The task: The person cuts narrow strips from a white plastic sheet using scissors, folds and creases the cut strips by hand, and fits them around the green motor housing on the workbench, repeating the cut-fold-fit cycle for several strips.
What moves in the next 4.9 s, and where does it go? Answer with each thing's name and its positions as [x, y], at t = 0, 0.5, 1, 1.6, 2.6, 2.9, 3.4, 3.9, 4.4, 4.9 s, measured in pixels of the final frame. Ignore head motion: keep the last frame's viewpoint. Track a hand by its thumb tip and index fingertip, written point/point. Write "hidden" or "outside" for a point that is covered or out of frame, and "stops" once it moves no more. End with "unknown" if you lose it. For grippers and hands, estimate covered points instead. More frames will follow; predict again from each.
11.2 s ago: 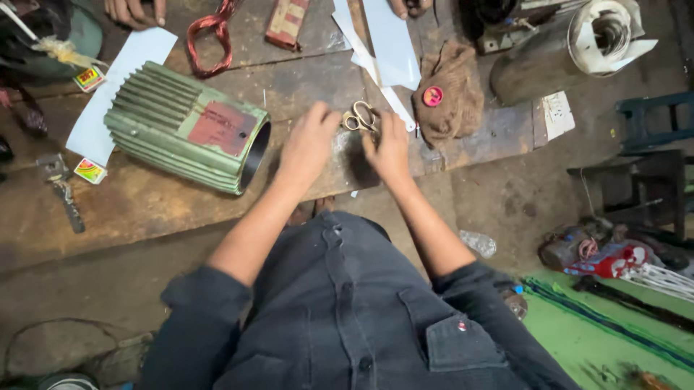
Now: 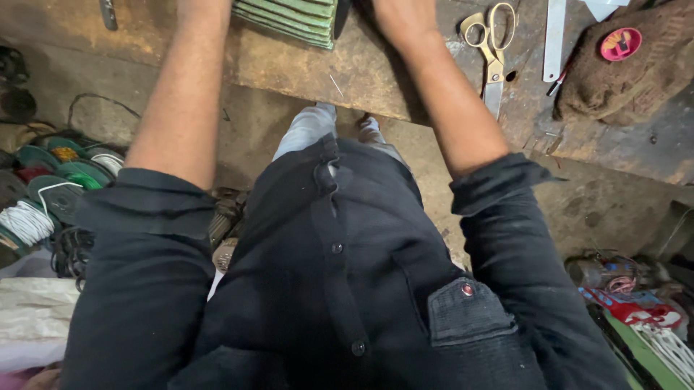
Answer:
gold-handled scissors: [493, 67] [493, 67] [493, 67] [490, 48] [420, 96] [407, 109] [316, 115] [289, 117] [301, 124] [308, 126]
green finned motor housing: hidden [289, 10] outside stops
white plastic strip: hidden hidden outside outside [275, 130] [239, 143] outside outside outside [215, 8]

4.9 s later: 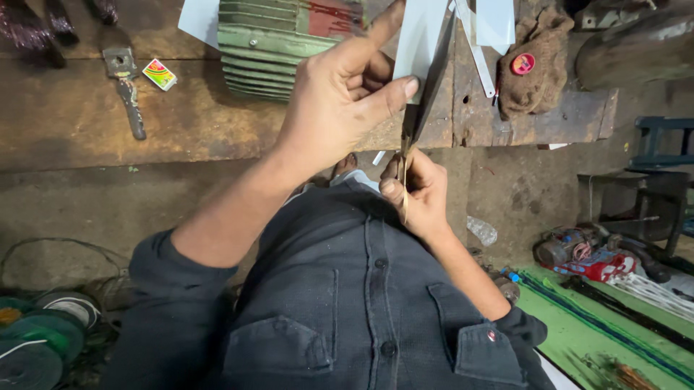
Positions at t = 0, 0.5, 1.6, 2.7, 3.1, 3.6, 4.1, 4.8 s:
gold-handled scissors: [409, 135] [408, 135] [407, 140] [416, 132] [418, 127] [431, 138] [430, 102] [499, 79]
white plastic strip: [419, 43] [416, 51] [429, 60] [406, 121] [412, 116] [429, 114] [427, 89] [401, 102]
left hand: [411, 86]/[399, 8] [413, 89]/[402, 10] [416, 32]/[413, 31] [424, 19]/[420, 10] [429, 32]/[425, 14] [447, 57]/[435, 53] [431, 66]/[419, 64] [396, 105]/[400, 96]
right hand: [381, 182]/[391, 181] [375, 177]/[392, 179] [379, 182]/[388, 182] [378, 187]/[385, 181] [380, 181]/[384, 172] [400, 180]/[404, 182] [413, 132]/[423, 146] [405, 116]/[394, 88]

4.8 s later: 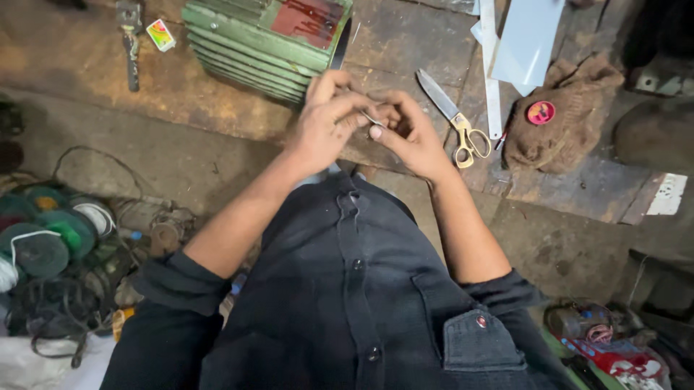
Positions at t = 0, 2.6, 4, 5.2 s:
green finned motor housing: [269, 41] hidden [310, 35] [291, 42]
right hand: [372, 133]/[371, 101] [359, 70]/[365, 62] [391, 74]/[381, 67] [355, 76]/[343, 68]

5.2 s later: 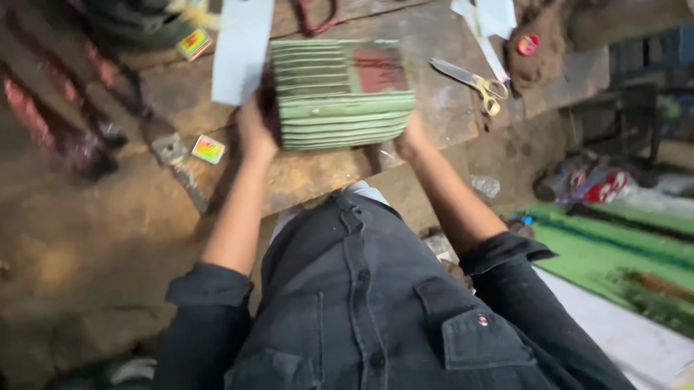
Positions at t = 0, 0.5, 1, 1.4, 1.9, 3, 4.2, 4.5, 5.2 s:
green finned motor housing: [342, 93] [315, 92] [331, 89] [335, 86] [344, 82] [349, 79] [332, 83] stops
narrow white plastic strip: hidden outside outside outside outside outside [426, 107] [467, 150] [476, 131]
steel ruler: [488, 49] [488, 49] [488, 49] [488, 49] [511, 36] [536, 25] stops
white plastic sheet: [496, 17] [496, 17] outside outside outside stops
left hand: [273, 82]/[273, 69] [252, 77]/[263, 75] [361, 111]/[336, 81] [367, 107]/[336, 78] [375, 99]/[344, 67] [379, 92]/[351, 61] [454, 131]/[455, 115] [468, 123]/[461, 113] [475, 120]/[480, 113]
right hand: [390, 92]/[374, 91] [397, 105]/[388, 103] [497, 32]/[503, 18] [504, 10]/outside outside [414, 44]/[418, 6] [447, 147]/[441, 136] [492, 121]/[495, 114] [500, 125]/[507, 119]

